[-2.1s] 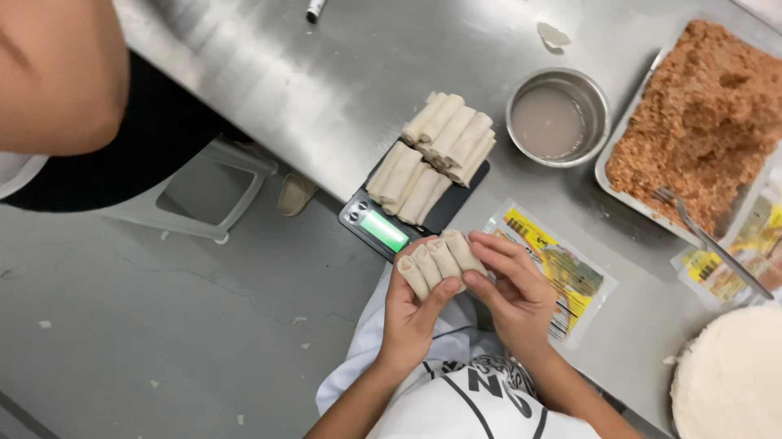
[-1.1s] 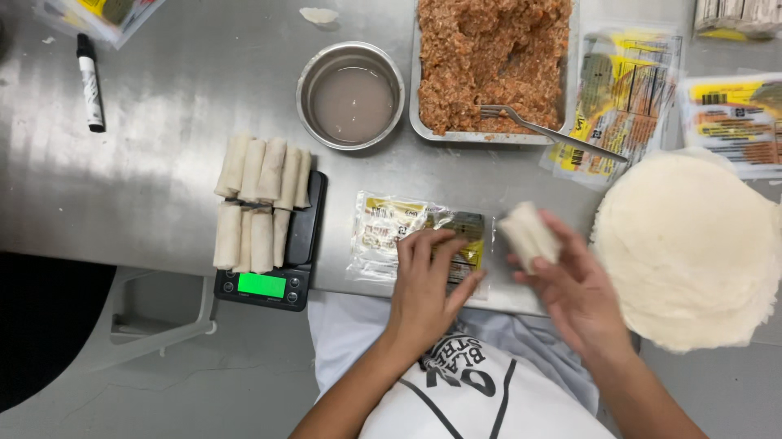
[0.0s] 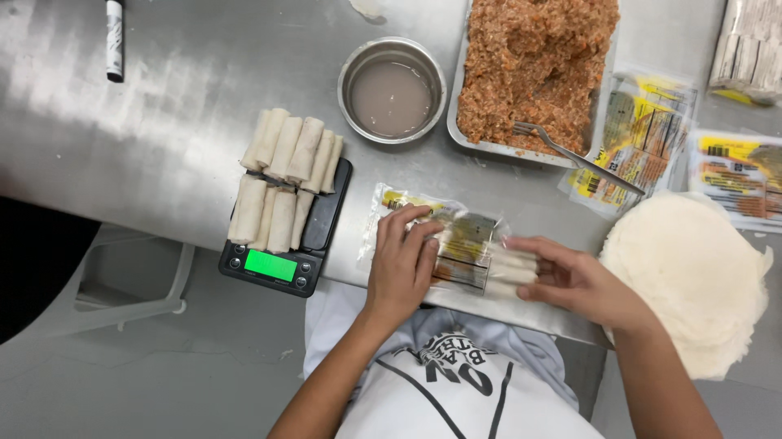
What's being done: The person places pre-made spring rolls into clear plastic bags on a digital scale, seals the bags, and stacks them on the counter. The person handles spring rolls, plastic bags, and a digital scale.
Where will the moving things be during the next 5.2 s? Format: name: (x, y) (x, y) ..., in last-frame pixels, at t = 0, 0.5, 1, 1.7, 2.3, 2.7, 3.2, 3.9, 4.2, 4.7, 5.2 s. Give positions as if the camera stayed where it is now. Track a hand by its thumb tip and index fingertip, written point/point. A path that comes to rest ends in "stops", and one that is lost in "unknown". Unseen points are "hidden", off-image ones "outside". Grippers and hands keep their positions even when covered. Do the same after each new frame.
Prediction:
clear plastic bag with yellow label: (434, 241) (434, 239) (412, 249) (466, 234) (489, 236) (472, 255) (461, 244) (441, 258) (446, 260) (442, 255) (437, 254)
bunch of spring rolls: (510, 268) (476, 247) (474, 246) (472, 244) (474, 211) (442, 235) (440, 233) (408, 252) stops
left hand: (433, 239)/(441, 228) (457, 255)/(462, 212) (490, 281)/(487, 252) (479, 316)/(477, 307) (492, 326)/(486, 334) (462, 328)/(450, 315) (472, 309)/(467, 305) (461, 316)/(461, 307) (385, 271)/(376, 246) (395, 280)/(378, 245) (390, 281)/(363, 241)
right hand: (524, 298)/(501, 248) (477, 287)/(463, 243) (456, 297)/(455, 271) (480, 274)/(474, 224) (490, 224)/(494, 187) (444, 270)/(448, 214) (487, 216)/(462, 218) (436, 304)/(417, 226) (438, 307)/(413, 234) (428, 276)/(417, 231) (468, 282)/(465, 248)

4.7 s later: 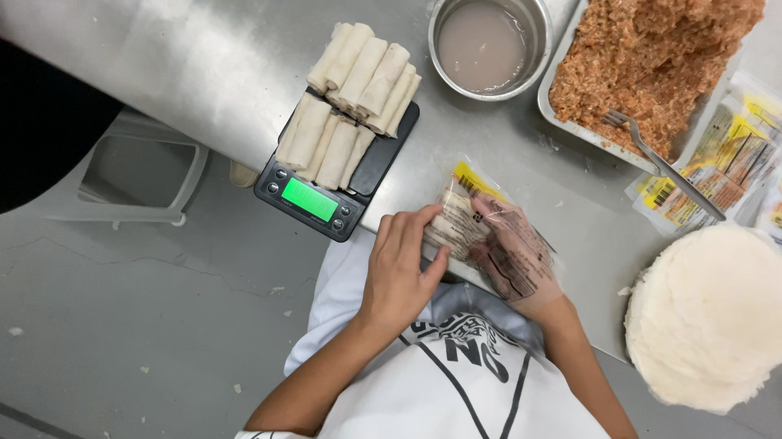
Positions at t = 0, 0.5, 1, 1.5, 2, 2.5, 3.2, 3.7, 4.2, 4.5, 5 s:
clear plastic bag with yellow label: (491, 232) (485, 229) (490, 231) (475, 224) (470, 216) (470, 216) (470, 216) (470, 216) (473, 217) (477, 230) (486, 231)
bunch of spring rolls: (456, 222) (450, 224) (449, 224) (448, 215) (430, 216) (430, 216) (430, 216) (430, 216) (433, 211) (445, 218) (452, 228)
pair of spring rolls: (343, 155) (343, 155) (343, 155) (343, 155) (343, 155) (341, 159) (413, 217) (509, 297) (543, 283) (504, 229) (500, 226)
left hand: (443, 245)/(437, 205) (437, 246)/(419, 197) (446, 240)/(430, 188) (459, 233)/(460, 187) (380, 190)/(391, 177) (288, 203)/(294, 194) (425, 235)/(439, 191) (492, 311)/(499, 277) (533, 270)/(546, 256) (469, 199)/(459, 185) (445, 186)/(443, 180)
right hand: (471, 250)/(474, 200) (513, 266)/(519, 230) (505, 262)/(505, 230) (478, 251)/(473, 210) (589, 241)/(580, 214) (342, 192)/(336, 155) (437, 269)/(435, 231) (510, 322)/(507, 277) (556, 307)/(554, 267) (516, 273)/(529, 239) (504, 249)/(509, 221)

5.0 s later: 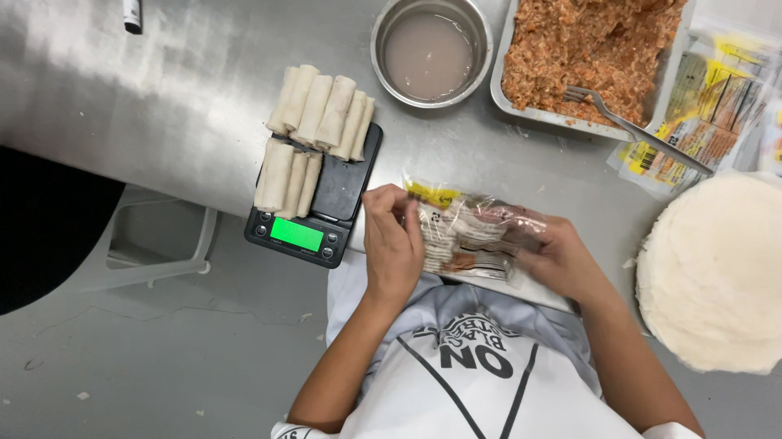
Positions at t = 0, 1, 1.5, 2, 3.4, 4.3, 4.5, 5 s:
clear plastic bag with yellow label: (464, 234) (447, 237) (436, 217) stops
bunch of spring rolls: (433, 237) (410, 244) (397, 211) (408, 214) (399, 208) stops
bunch of spring rolls: (283, 178) (283, 178) (283, 178) (283, 178) (283, 194) (511, 232) (511, 228) (473, 217)
pair of spring rolls: hidden hidden hidden hidden hidden (548, 223) (538, 226) (512, 219)
left hand: (411, 201)/(405, 196) (511, 217)/(494, 219) (471, 224)/(453, 171) (434, 243)/(396, 188) (295, 214)/(250, 181) (539, 246)/(516, 210) (540, 240)/(507, 210) (509, 238)/(497, 196)
right hand: (484, 248)/(483, 221) (502, 255)/(526, 191) (479, 222)/(486, 160) (459, 236)/(468, 167) (333, 289)/(324, 239) (537, 251)/(564, 224) (511, 272)/(553, 230) (510, 252)/(533, 214)

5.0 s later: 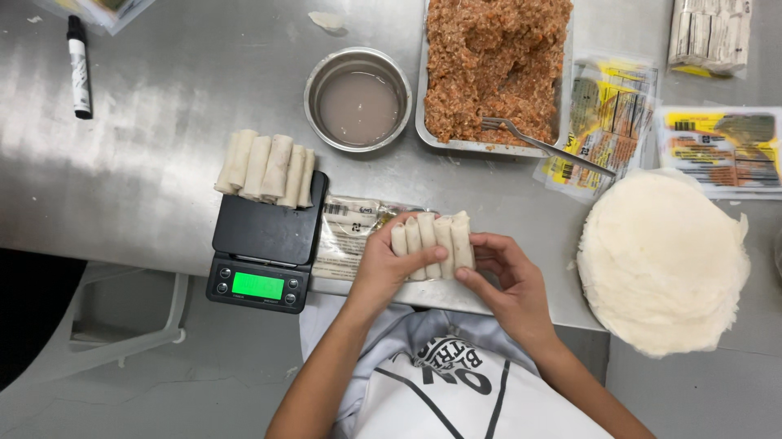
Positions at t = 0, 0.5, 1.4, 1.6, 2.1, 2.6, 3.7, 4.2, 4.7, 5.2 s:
clear plastic bag with yellow label: (373, 239) (373, 239) (373, 239) (373, 239) (375, 239) (390, 250) (387, 252) stops
bunch of spring rolls: (423, 246) (432, 258) (424, 262) (421, 261) (490, 245) (426, 254) (409, 265) (414, 269) stops
pair of spring rolls: (461, 243) (541, 204) (543, 215) (543, 215) (543, 215) (543, 215) (543, 215) (543, 215) (515, 243) (457, 246)
left hand: (451, 261)/(436, 225) (456, 264)/(441, 241) (446, 255)/(440, 221) (441, 251)/(436, 216) (429, 265)/(422, 267) (360, 239)/(376, 218) (358, 242)/(377, 217) (412, 248)/(396, 204) (421, 249)/(397, 205) (423, 249)/(399, 205)
right hand: (456, 273)/(471, 235) (500, 245)/(509, 223) (429, 291)/(448, 244) (421, 305)/(447, 237) (487, 288)/(513, 224) (451, 290)/(431, 235) (420, 290)/(404, 246) (421, 294)/(402, 247) (501, 262)/(513, 236) (454, 268)/(455, 240)

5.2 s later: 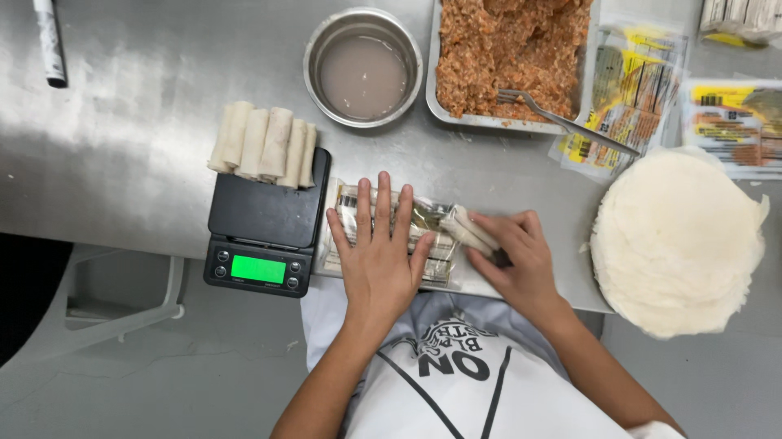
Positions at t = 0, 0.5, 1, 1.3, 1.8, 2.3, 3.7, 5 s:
clear plastic bag with yellow label: (393, 234) (397, 239) (398, 237) (402, 238) (446, 249) (481, 273) outside outside
bunch of spring rolls: (351, 231) (351, 231) (351, 231) (362, 231) (433, 275) hidden hidden hidden
bunch of spring rolls: (434, 254) (434, 254) (438, 256) (440, 258) (459, 252) hidden hidden hidden
pair of spring rolls: (470, 230) (463, 226) (452, 220) (446, 217) hidden hidden hidden hidden
clear plastic bag with yellow label: (734, 126) (734, 126) (734, 126) (734, 126) (734, 126) (734, 126) (734, 126) (421, 238)
left hand: (436, 234)/(411, 186) (440, 239)/(415, 189) (465, 210)/(461, 208) (450, 214)/(446, 191) (443, 220)/(431, 207) (463, 276)/(460, 268) (449, 231)/(455, 227) (427, 269)/(416, 242)
right hand: (466, 253)/(469, 224) (469, 243)/(476, 217) (466, 245)/(474, 204) (473, 247)/(486, 196) (502, 276)/(519, 232) (486, 304)/(475, 274) (641, 127)/(656, 99) (447, 258)/(461, 253)

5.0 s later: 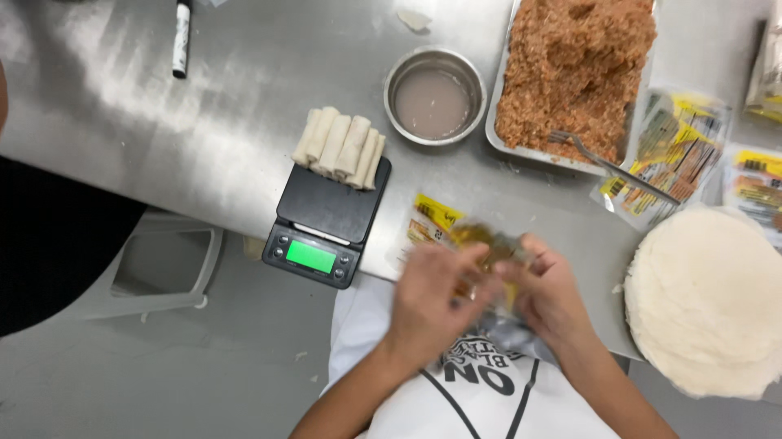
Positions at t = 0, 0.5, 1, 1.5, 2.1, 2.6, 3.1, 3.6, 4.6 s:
clear plastic bag with yellow label: (467, 250) (455, 222) (491, 231) (467, 233) (491, 235) stops
bunch of spring rolls: (359, 152) (359, 152) (359, 152) (359, 152) (356, 149) (357, 158) (376, 183) (390, 180) (391, 232)
left hand: (479, 269)/(475, 241) (473, 260)/(478, 235) (526, 298)/(549, 282) (498, 276)/(479, 199) (329, 215)/(310, 194) (343, 229)/(341, 206) (346, 226)/(345, 207) (348, 224)/(348, 209) (376, 242)/(377, 217)
right hand: (492, 269)/(506, 267) (492, 285)/(472, 265) (498, 213)/(462, 209) (495, 256)/(479, 247) (353, 203)/(328, 143) (368, 196)/(350, 166) (373, 216)/(377, 189) (375, 204)/(397, 174) (402, 255)/(398, 235)

